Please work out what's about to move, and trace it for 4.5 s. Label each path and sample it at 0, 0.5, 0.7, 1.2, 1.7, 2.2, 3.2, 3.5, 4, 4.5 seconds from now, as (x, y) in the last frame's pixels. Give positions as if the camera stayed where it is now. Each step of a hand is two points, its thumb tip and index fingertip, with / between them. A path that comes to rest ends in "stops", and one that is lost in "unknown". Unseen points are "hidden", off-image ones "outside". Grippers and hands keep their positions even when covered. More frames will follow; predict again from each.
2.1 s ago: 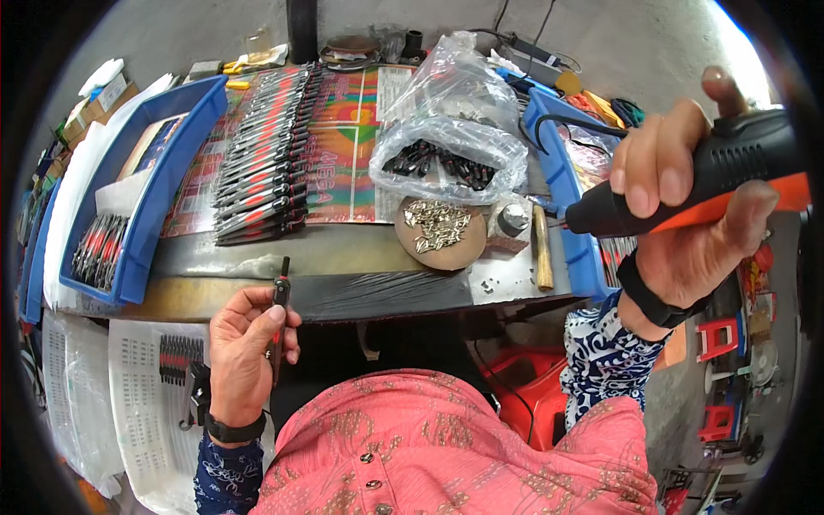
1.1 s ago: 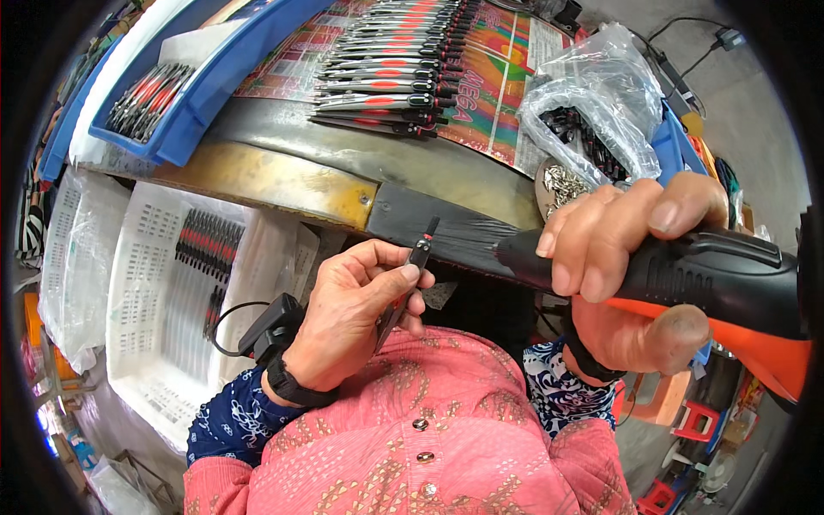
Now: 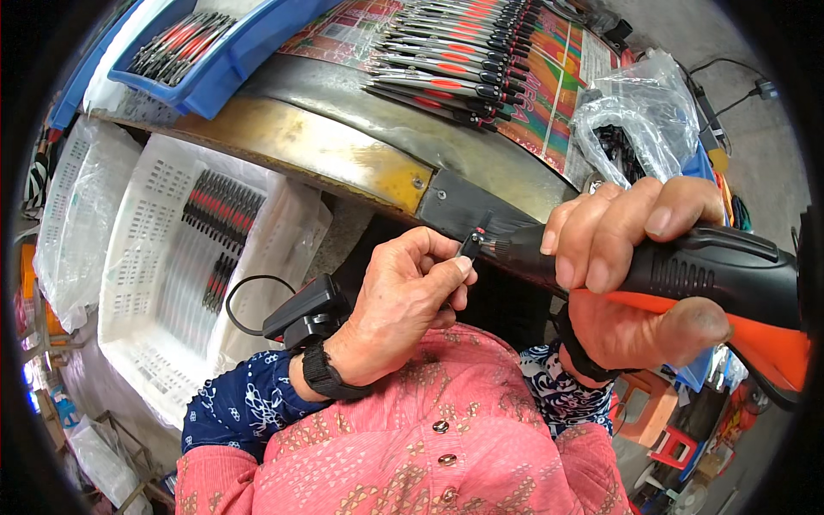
black and orange electric screwdriver: (672, 281) (662, 312) (653, 275) (648, 261) (649, 265) (657, 276) (625, 227) (614, 214) (677, 256) (731, 303)
grey and red drawing compass: (461, 263) (463, 261) (464, 259) (466, 257) (466, 255) (464, 255) (463, 258) (464, 256) (465, 255) (308, 105)
left hand: (469, 260)/(466, 258) (470, 260)/(466, 261) (471, 262)/(466, 263) (473, 263)/(468, 267) (473, 263)/(467, 264) (474, 261)/(468, 264) (470, 262)/(467, 268) (467, 260)/(463, 269) (469, 261)/(464, 256) (324, 109)/(319, 89)
right hand: (692, 384)/(657, 218) (629, 447)/(645, 285) (635, 433)/(648, 258) (640, 417)/(634, 232) (659, 388)/(629, 210) (689, 380)/(642, 208) (683, 323)/(586, 172) (679, 285)/(574, 157) (728, 334)/(628, 165) (744, 342)/(708, 228)

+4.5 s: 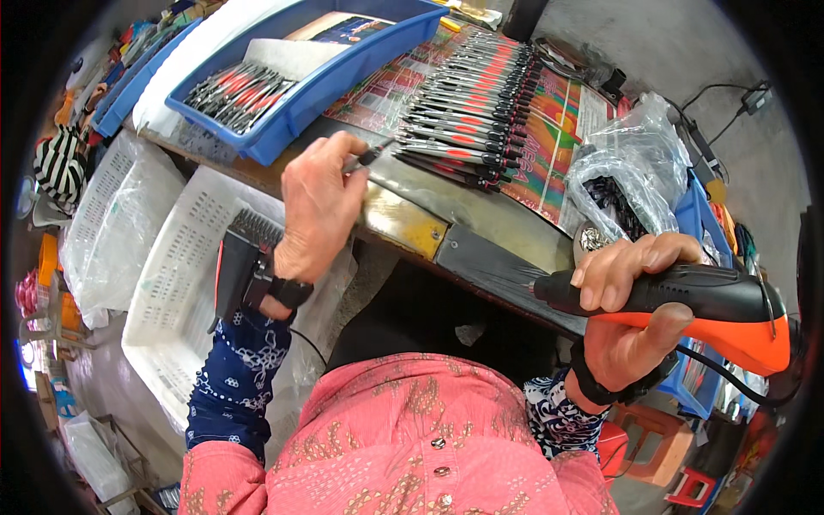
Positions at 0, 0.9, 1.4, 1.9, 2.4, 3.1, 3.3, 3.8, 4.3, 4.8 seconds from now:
black and orange electric screwdriver: (676, 299) (681, 287) (683, 289) (656, 310) (625, 303) (599, 285) (588, 278) (577, 272) (582, 290) (571, 281)
grey and red drawing compass: (350, 166) (343, 151) stops
grey and red drawing compass: hidden hidden (476, 147) (465, 276) (455, 316) (464, 298) stops
left hand: (362, 170)/(359, 154) (465, 166)/(473, 142) (472, 158)/(483, 136) (473, 289)/(469, 278) (466, 298)/(462, 303) (472, 296)/(466, 304) stops
right hand: (684, 322)/(656, 247) (684, 294)/(652, 250) (667, 300)/(664, 249) (677, 359)/(641, 252) (639, 341)/(598, 240) (611, 318)/(570, 225) (602, 309)/(562, 221) (593, 299)/(554, 218) (592, 312)/(553, 224) (598, 311)/(554, 223)

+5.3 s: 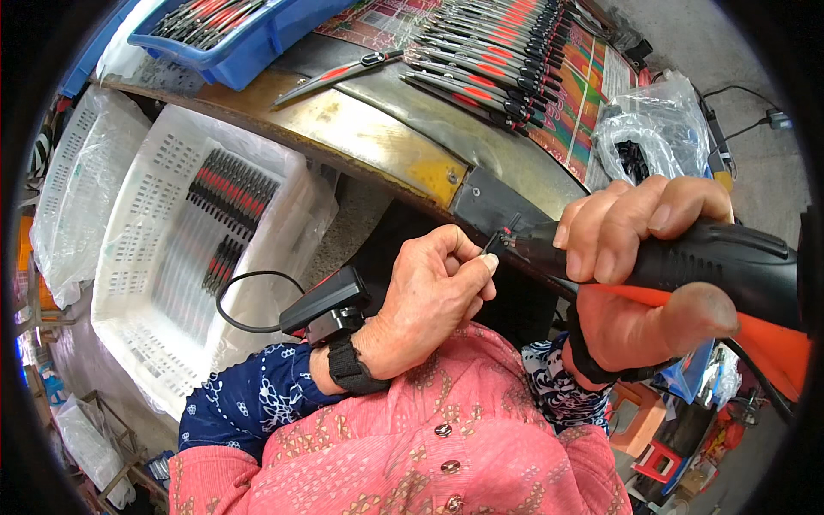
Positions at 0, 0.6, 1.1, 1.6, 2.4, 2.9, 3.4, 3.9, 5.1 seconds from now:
black and orange electric screwdriver: (676, 270) (664, 229) (687, 281) (724, 316) (720, 297) (716, 293) (729, 301) (704, 312) (684, 285)
grey and red drawing compass: (485, 252) (484, 252) (481, 249) (353, 103) (341, 73) stops
grey and red drawing compass: hidden hidden hidden hidden hidden hidden (503, 102) (475, 253) (481, 250)
left hand: (495, 254)/(484, 267) (492, 255)/(479, 269) (487, 254)/(478, 258) (373, 104)/(360, 90) (430, 75)/(440, 51) (474, 117)/(485, 97) (496, 120)/(503, 97) (488, 266)/(480, 256) (490, 249)/(483, 258)
right hand: (733, 323)/(631, 184) (718, 245)/(602, 157) (672, 337)/(607, 176) (708, 369)/(705, 236) (655, 334)/(693, 236) (648, 312)/(691, 240) (735, 349)/(698, 242) (718, 406)/(700, 260) (706, 393)/(668, 219)

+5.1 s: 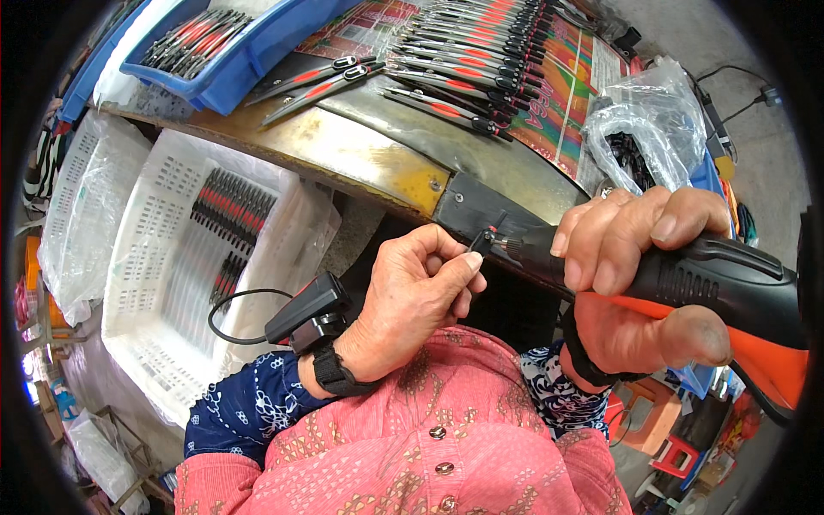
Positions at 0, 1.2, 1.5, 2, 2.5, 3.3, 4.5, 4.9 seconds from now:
black and orange electric screwdriver: (672, 283) (665, 266) (665, 270) (655, 260) (641, 218) (695, 284) (717, 292) (717, 290)
grey and red drawing compass: (469, 256) (471, 254) (472, 252) (470, 250) (470, 251) (455, 257) (334, 77) (326, 92)
left hand: (478, 255)/(471, 264) (480, 254)/(471, 268) (481, 254)/(473, 267) (481, 255)/(473, 268) (480, 253)/(470, 269) (470, 257)/(457, 250) (356, 83)/(352, 62) (454, 127)/(457, 117)
right hand: (700, 403)/(651, 211) (695, 405)/(636, 192) (700, 411)/(651, 197) (703, 405)/(641, 185) (691, 388)/(608, 155) (730, 411)/(665, 178) (724, 377)/(684, 229) (711, 362)/(687, 227)

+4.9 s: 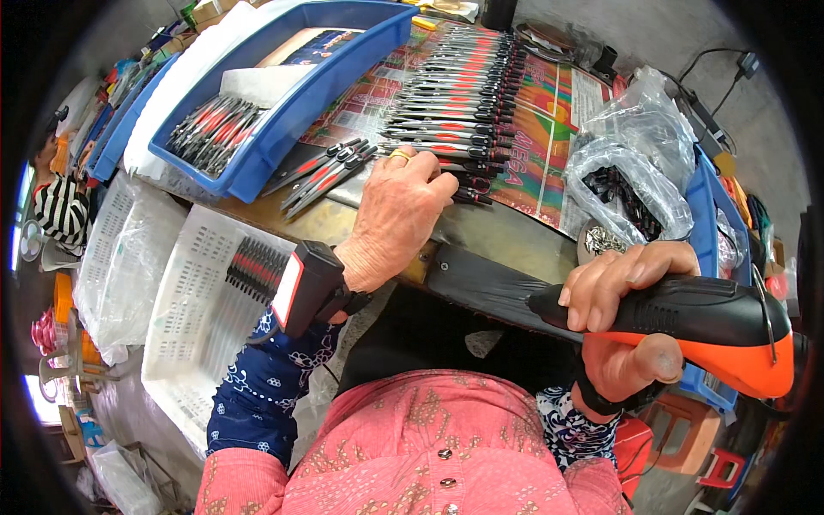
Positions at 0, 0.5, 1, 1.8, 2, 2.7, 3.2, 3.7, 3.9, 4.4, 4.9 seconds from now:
black and orange electric screwdriver: (669, 319) (668, 323) (641, 353) (608, 348) (600, 347) (588, 337) (580, 335) (576, 346) (573, 350) (555, 332) (537, 312)
grey and red drawing compass: (453, 194) (443, 189) (440, 293) (460, 327) (464, 319) stops
left hand: (441, 199)/(440, 190) (445, 200)/(447, 185) (455, 302)/(448, 289) (467, 315)/(467, 317) (471, 316)/(470, 321) stops
right hand: (662, 392)/(638, 262) (688, 408)/(643, 269) (696, 458)/(649, 290) (635, 457)/(587, 273) (632, 456)/(583, 272) (619, 446)/(573, 263) (605, 446)/(566, 255) (603, 460)/(563, 265) (605, 465)/(566, 269) (585, 459)/(552, 262) (558, 447)/(531, 244)

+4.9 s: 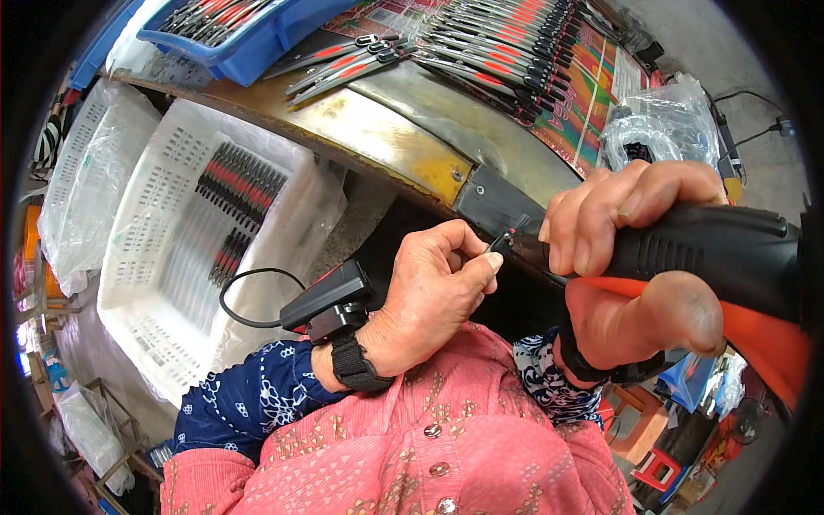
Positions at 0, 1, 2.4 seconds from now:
black and orange electric screwdriver: (672, 260) (713, 315) (726, 289)
grey and red drawing compass: (489, 252) (476, 253) (362, 79)
left hand: (498, 255)/(488, 264) (487, 259)/(478, 240) (507, 85)/(521, 66)
right hand: (696, 411)/(647, 187) (722, 416)/(684, 207) (728, 327)/(695, 227)

